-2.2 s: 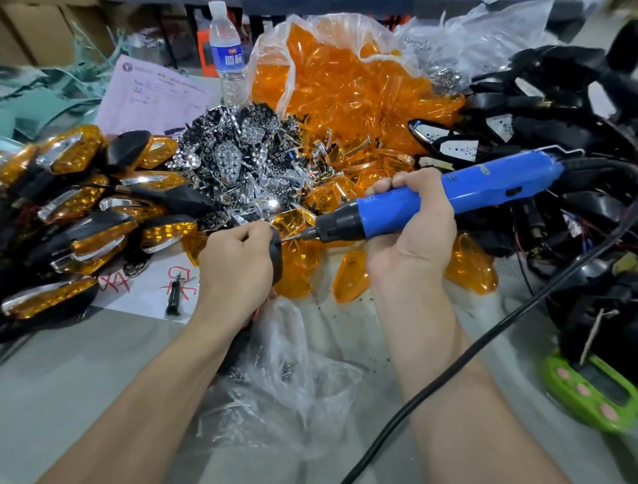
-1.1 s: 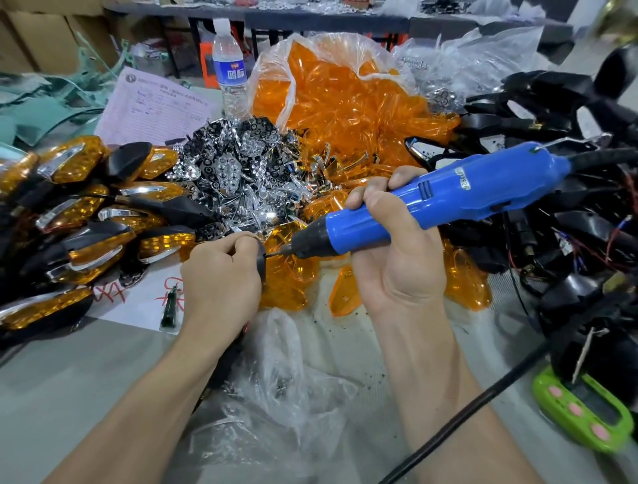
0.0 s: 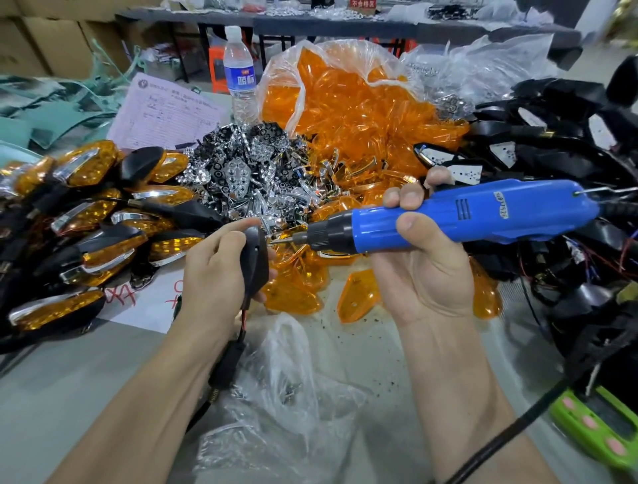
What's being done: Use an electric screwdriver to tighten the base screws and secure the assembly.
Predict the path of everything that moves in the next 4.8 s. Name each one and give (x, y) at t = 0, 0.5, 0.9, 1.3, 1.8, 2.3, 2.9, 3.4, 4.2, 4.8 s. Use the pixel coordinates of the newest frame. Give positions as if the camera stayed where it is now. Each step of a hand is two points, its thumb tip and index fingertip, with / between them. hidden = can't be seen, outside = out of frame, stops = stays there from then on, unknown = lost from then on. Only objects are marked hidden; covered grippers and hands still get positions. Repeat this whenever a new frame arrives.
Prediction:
blue electric screwdriver: (449, 217) (455, 214) (451, 213) (450, 212) (437, 212) (455, 204) (434, 222) (435, 227) (444, 229) (399, 226)
black turn signal base with cable: (253, 261) (257, 264) (260, 264) (263, 266) (257, 266) (264, 269) (256, 261) (257, 261) (250, 243) (220, 241)
left hand: (237, 239)/(265, 218) (242, 242)/(268, 223) (241, 242)/(269, 225) (243, 242)/(268, 221) (234, 241)/(258, 223) (244, 247)/(272, 231) (232, 239)/(255, 218) (260, 250)/(280, 235) (273, 256)/(267, 226) (219, 228)/(239, 235)
right hand: (389, 221)/(427, 184) (370, 231)/(413, 186) (356, 239)/(395, 199) (361, 241)/(397, 205) (354, 211)/(390, 200) (358, 236)/(390, 205) (369, 211)/(398, 204) (387, 209)/(413, 199) (398, 210)/(423, 199) (387, 181)/(383, 202)

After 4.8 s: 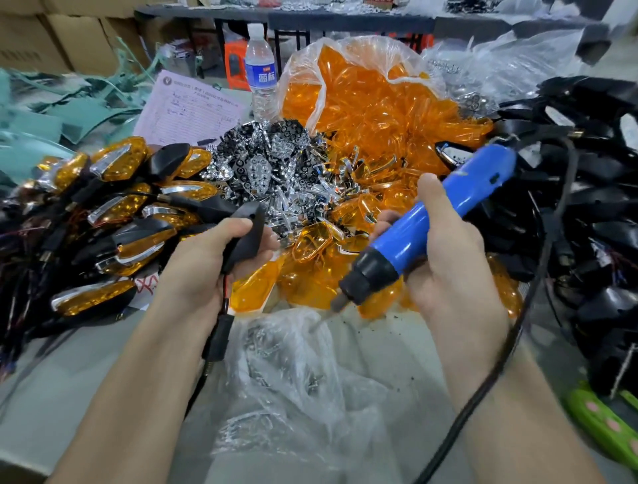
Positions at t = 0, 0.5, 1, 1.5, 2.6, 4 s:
blue electric screwdriver: (424, 225) (405, 275) (417, 289) stops
black turn signal base with cable: (245, 236) (210, 214) (209, 218) (220, 227) (237, 224) (356, 259)
amber lamp cover with chrome strip: hidden hidden (216, 239) hidden hidden (356, 251)
left hand: (244, 224)/(264, 230) (203, 187)/(235, 206) (202, 194)/(224, 206) (219, 209)/(239, 221) (247, 218)/(246, 224) (383, 287)/(394, 221)
right hand: (412, 179)/(407, 201) (364, 259)/(412, 253) (301, 257)/(301, 266) (293, 269)/(299, 265) (301, 275)/(295, 282) (372, 257)/(353, 235)

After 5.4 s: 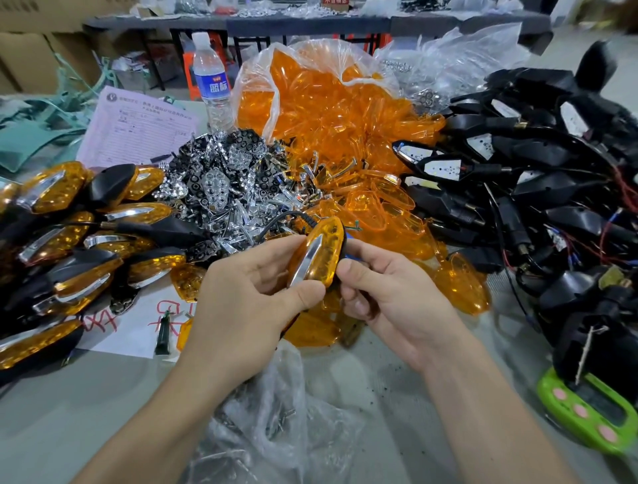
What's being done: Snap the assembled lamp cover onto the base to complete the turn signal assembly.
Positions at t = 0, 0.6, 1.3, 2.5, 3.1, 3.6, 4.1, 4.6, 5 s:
black turn signal base with cable: (324, 261) (323, 262) (334, 253) (321, 251) (304, 237) (300, 233) (308, 240) stops
amber lamp cover with chrome strip: (317, 255) (312, 252) (343, 237) (366, 227) (384, 263) (352, 287) stops
chrome reflector insert: hidden hidden hidden (322, 243) (303, 231) (298, 227) (306, 234) stops
left hand: (323, 296)/(310, 238) (318, 277)/(329, 219) (357, 280)/(355, 207) (315, 250)/(331, 216) (290, 232)/(312, 194) (287, 232)/(295, 179) (300, 246)/(307, 188) (305, 250)/(308, 190) (304, 251)/(309, 191)
right hand: (338, 268)/(315, 249) (333, 269)/(318, 245) (341, 243)/(328, 227) (354, 247)/(354, 217) (332, 284)/(368, 282) (314, 293)/(316, 302) (319, 291)/(330, 303) (318, 295)/(323, 306) (315, 296)/(322, 307)

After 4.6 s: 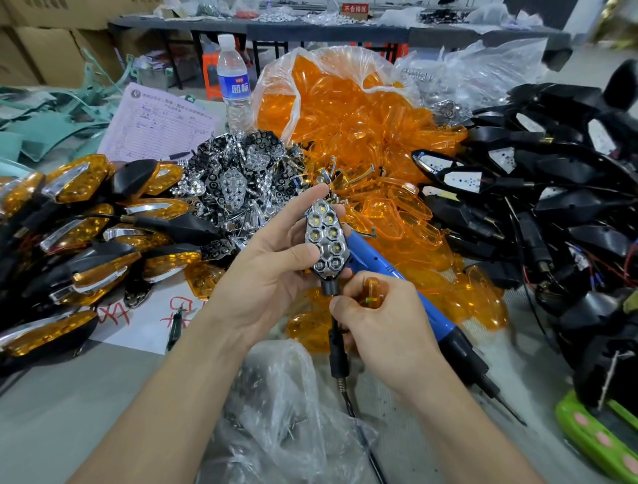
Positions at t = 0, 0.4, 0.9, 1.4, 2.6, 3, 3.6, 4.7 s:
black turn signal base with cable: (327, 245) (327, 245) (326, 246) (323, 249) (342, 271) (336, 269) (322, 251) (302, 234)
amber lamp cover with chrome strip: (373, 292) (373, 292) (372, 292) (370, 291) (392, 257) (381, 261) (426, 248) (358, 394)
chrome reflector insert: (326, 239) (327, 239) (325, 240) (325, 243) (350, 253) (342, 245) (390, 238) hidden
left hand: (323, 255)/(330, 194) (322, 255)/(331, 195) (321, 259)/(332, 196) (323, 257)/(327, 198) (337, 275)/(357, 227) (339, 269)/(347, 224) (310, 248)/(327, 217) (289, 235)/(295, 189)
right hand: (333, 301)/(338, 312) (330, 302)/(337, 313) (330, 302)/(337, 313) (331, 308)/(336, 313) (365, 243)/(366, 263) (334, 251)/(353, 260) (389, 242)/(397, 251) (326, 295)/(325, 309)

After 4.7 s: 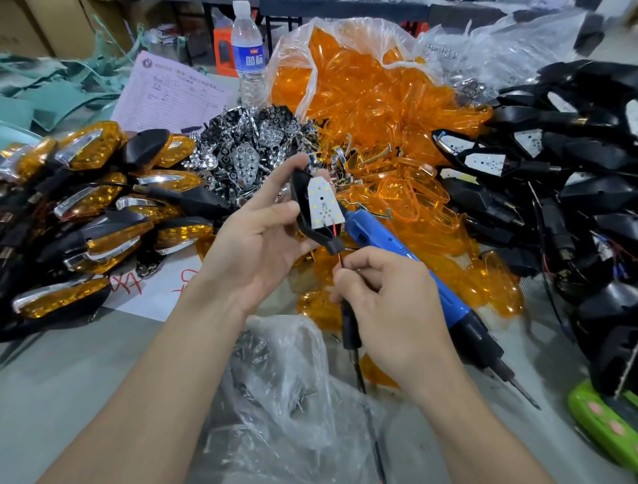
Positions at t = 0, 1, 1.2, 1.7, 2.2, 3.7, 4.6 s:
black turn signal base with cable: (318, 210) (319, 224) (315, 225) (318, 231) (321, 234) (351, 255) (346, 239)
chrome reflector insert: hidden (351, 261) (351, 261) (361, 280) (376, 274) (350, 245) (345, 232)
left hand: (305, 210)/(312, 163) (316, 220)/(330, 182) (312, 218)/(324, 183) (314, 226)/(327, 191) (320, 231)/(334, 203) (349, 249)/(363, 209) (346, 239)/(360, 196)
right hand: (340, 272)/(339, 286) (336, 274)/(332, 298) (370, 258)/(364, 274) (368, 284)/(362, 267) (375, 257)/(363, 239) (359, 237)/(356, 208) (349, 252)/(349, 231)

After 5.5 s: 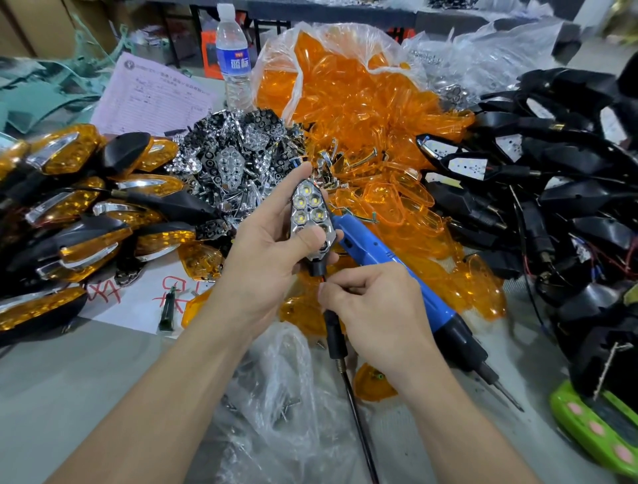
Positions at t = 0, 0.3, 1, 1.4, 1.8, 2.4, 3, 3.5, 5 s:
black turn signal base with cable: (312, 225) (313, 226) (314, 232) (324, 248) (317, 251) (319, 255) (322, 250) (334, 254) (356, 256)
amber lamp cover with chrome strip: (377, 381) (377, 381) (377, 381) (377, 381) (354, 376) (365, 333) (323, 245) (347, 252) (339, 259)
chrome reflector insert: (311, 219) (313, 220) (314, 228) (324, 243) (317, 246) (319, 250) (318, 234) hidden hidden
left hand: (322, 231)/(311, 167) (323, 235)/(322, 170) (322, 241)/(317, 188) (332, 262)/(338, 214) (324, 266)/(330, 218) (327, 268)/(329, 222) (328, 263)/(336, 201) (320, 285)/(351, 203) (325, 219)/(352, 207)
right hand: (319, 285)/(322, 304) (321, 288)/(327, 316) (371, 271)/(358, 270) (376, 333)/(375, 335) (341, 358)/(342, 350) (350, 324)/(371, 307) (320, 253)/(338, 246) (334, 251)/(355, 245) (331, 247)/(325, 237)

